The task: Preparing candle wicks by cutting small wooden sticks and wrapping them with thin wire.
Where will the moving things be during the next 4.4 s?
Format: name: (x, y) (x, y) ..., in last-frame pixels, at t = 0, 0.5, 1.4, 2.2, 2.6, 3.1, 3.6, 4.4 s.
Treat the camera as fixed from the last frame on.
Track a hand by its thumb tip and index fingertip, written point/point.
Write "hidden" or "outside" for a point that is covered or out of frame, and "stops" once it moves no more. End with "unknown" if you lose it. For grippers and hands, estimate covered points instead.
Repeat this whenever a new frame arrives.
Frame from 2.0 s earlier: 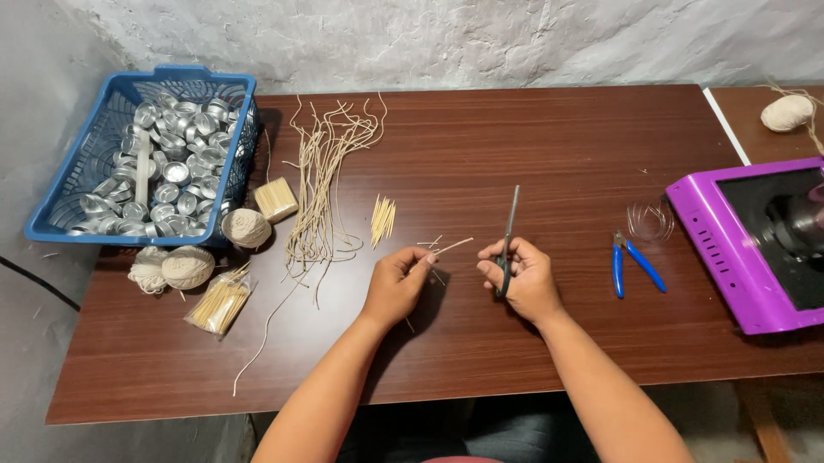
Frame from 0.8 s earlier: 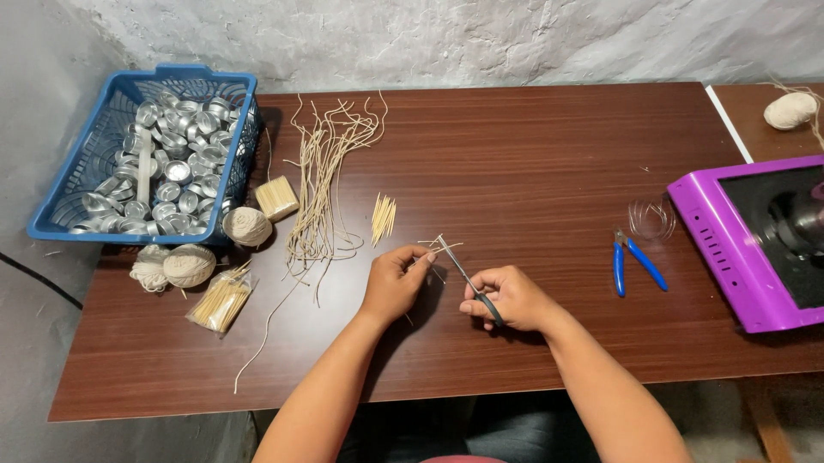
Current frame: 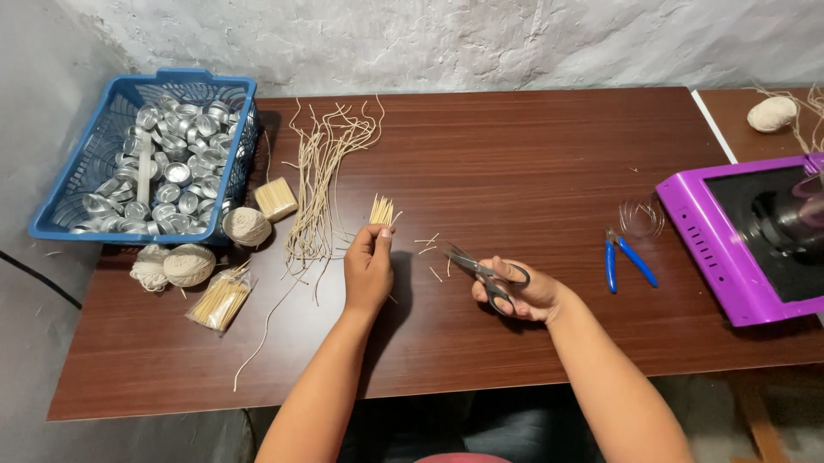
black-handled scissors: (485, 274) (507, 242) (523, 248) stops
long length of wick string: (386, 231) (294, 244) (295, 270) (300, 282) stops
short wick piece: (448, 268) (448, 268) (448, 268) (447, 265) (448, 263) (448, 260) (480, 228) (459, 251)
small bundle of wooden toothpicks: hidden hidden hidden hidden (374, 227) (373, 221) (456, 233) (458, 255)
left hand: (383, 232)/(393, 230) (300, 266)/(300, 256) (336, 288)/(325, 272) (376, 239)/(364, 237) (369, 241)/(359, 241) (372, 224)/(362, 227) (448, 247)/(449, 250) (456, 266)/(457, 263)
right hand: (493, 255)/(481, 286) (493, 263)/(520, 240) (530, 267)/(532, 250) (454, 264)/(453, 259) (453, 262)/(456, 259) (454, 258)/(456, 258) (484, 232)/(485, 223) (454, 257)/(454, 257)

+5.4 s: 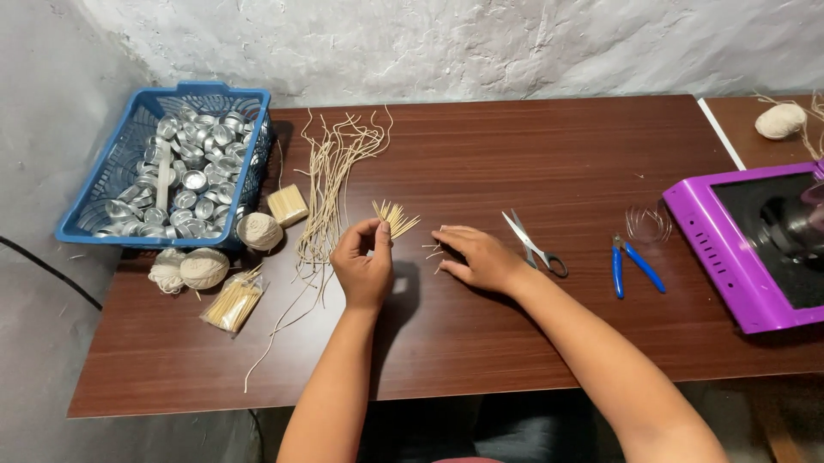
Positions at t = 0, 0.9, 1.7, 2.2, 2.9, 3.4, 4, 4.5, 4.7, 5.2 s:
small bunch of wick snippets: (434, 251) (423, 257) (377, 266) (380, 265) stops
small bundle of wooden toothpicks: (382, 216) (366, 211) (334, 219) (417, 228) (468, 248) (464, 252) (466, 252) (464, 245) (470, 251) (472, 253)
short wick piece: hidden hidden hidden (465, 218) (474, 234) (467, 239) (470, 238) (475, 233) (475, 241) hidden
left hand: (385, 222)/(382, 222) (372, 218)/(369, 219) (338, 217)/(334, 218) (423, 239)/(426, 239) (471, 256)/(471, 252) (465, 262)/(466, 258) (465, 259)/(465, 256) (465, 257)/(469, 253) (472, 265)/(476, 261) (473, 266)/(477, 264)
right hand: (443, 264)/(435, 233) (430, 260)/(425, 253) (385, 263)/(375, 259) (472, 229)/(464, 222) (473, 246)/(472, 244) (469, 252)/(465, 249) (473, 252)/(468, 250) (481, 243)/(479, 232) stops

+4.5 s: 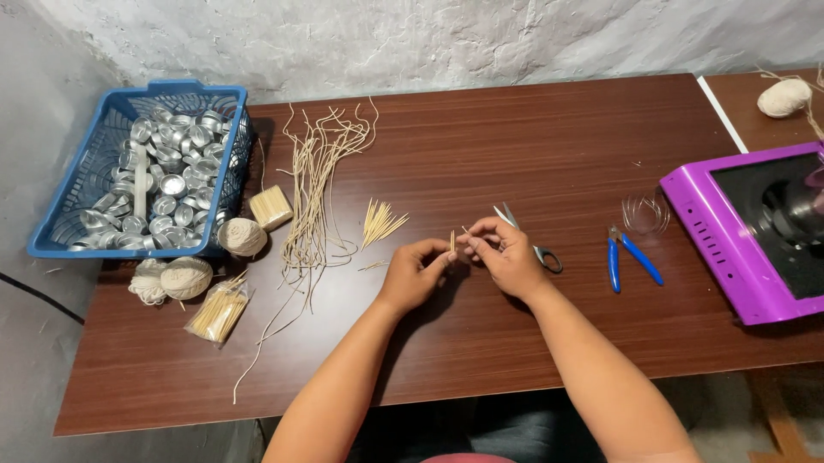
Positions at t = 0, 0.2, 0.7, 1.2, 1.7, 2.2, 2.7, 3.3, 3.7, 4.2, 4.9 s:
small bundle of wooden toothpicks: (453, 243) (459, 250) (461, 252) (461, 251) (459, 250) (458, 249) (459, 253) (458, 258) (459, 257) (459, 261) (461, 267)
left hand: (455, 256)/(459, 251) (461, 264)/(466, 260) (463, 265)/(468, 263) (462, 265)/(466, 264) (457, 260)/(461, 263) (454, 258)/(459, 261) (454, 259)/(456, 263) (452, 262)/(455, 269) (454, 262)/(457, 266) (457, 265)/(458, 266) (463, 272)/(468, 274)
right hand: (470, 240)/(468, 230) (470, 239)/(465, 233) (467, 239)/(463, 234) (466, 244)/(460, 239) (460, 248)/(457, 250) (457, 251)/(456, 251) (454, 256)/(453, 251) (454, 264)/(449, 256) (456, 259)/(450, 255) (455, 260)/(453, 260) (461, 265)/(462, 270)

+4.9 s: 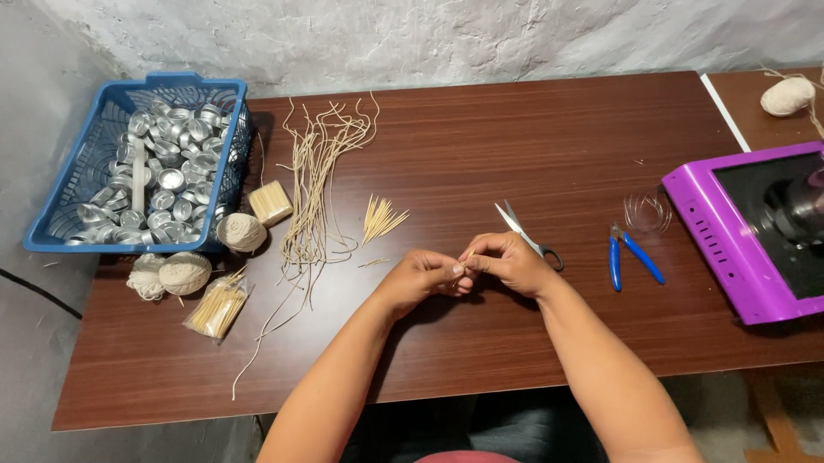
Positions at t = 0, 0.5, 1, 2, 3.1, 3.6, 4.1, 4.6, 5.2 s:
small bundle of wooden toothpicks: (462, 264) (461, 265) (462, 254) (460, 245) (463, 253) (467, 253) (465, 254) (465, 252) (453, 239)
coil of thin wire: (646, 212) (646, 212) (646, 212) (634, 205) (474, 303) (476, 305) (474, 305) (477, 303) (505, 281)
left hand: (465, 269)/(470, 270) (466, 273)/(470, 273) (460, 263)/(464, 265) (457, 257)/(462, 260) (462, 262)/(467, 265) (464, 263)/(465, 268) (461, 261)/(463, 267) (459, 260)/(463, 262) (452, 249)/(456, 248)
right hand: (463, 262)/(464, 267) (460, 264)/(463, 266) (460, 256)/(460, 261) (639, 169)/(638, 168) (464, 253)/(458, 248) (464, 257)/(460, 258) (459, 257)/(454, 255) (476, 251)/(466, 236) (545, 216)/(529, 211)

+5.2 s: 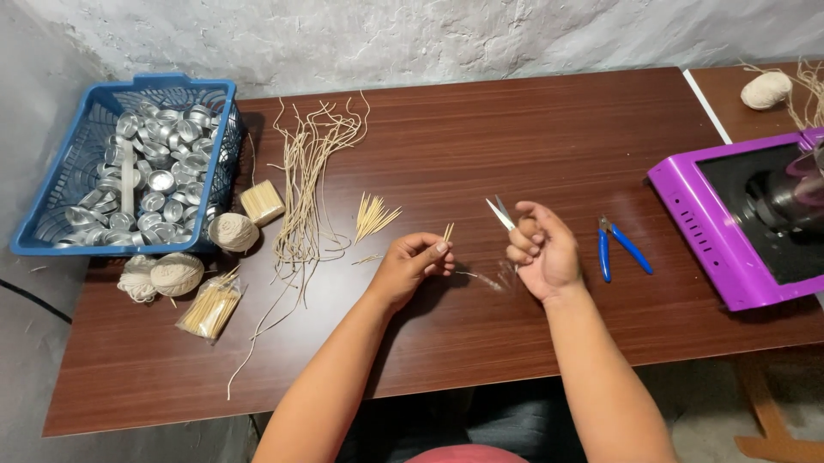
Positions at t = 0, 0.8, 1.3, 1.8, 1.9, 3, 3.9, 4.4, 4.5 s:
small bundle of wooden toothpicks: (447, 235) (439, 229) (439, 228) (459, 249) (464, 254) stops
coil of thin wire: (498, 275) (524, 249) (540, 232) stops
short wick piece: (465, 273) (465, 273) (464, 269) (476, 238) (474, 236) (472, 250) hidden hidden hidden
left hand: (446, 245)/(450, 244) (442, 240)/(444, 237) (442, 240)/(443, 237) (459, 261)/(462, 257) (463, 269)/(466, 263) (462, 273)/(468, 268) (459, 264)/(462, 267) stops
right hand: (537, 211)/(520, 206) (502, 231)/(523, 200) (468, 272)/(470, 268) (483, 242)/(480, 236) (481, 240)/(476, 231) (477, 249)/(472, 241) (471, 257)/(470, 232) (466, 264)/(465, 231) (465, 264)/(463, 232)

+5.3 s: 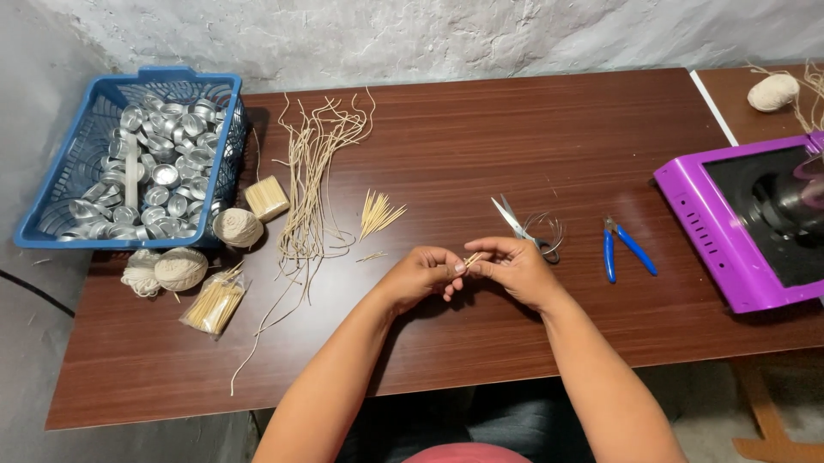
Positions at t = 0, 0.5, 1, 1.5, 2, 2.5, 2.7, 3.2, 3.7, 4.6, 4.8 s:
right hand: (467, 267)/(465, 244) (464, 270)/(460, 262) (461, 264)/(460, 260) (464, 263)/(463, 258) (467, 266)/(464, 244) (472, 260)/(471, 233) (472, 265)/(472, 231) (471, 263)/(467, 241) (487, 236)/(486, 237) (479, 243)/(479, 245) (481, 240)/(480, 239)

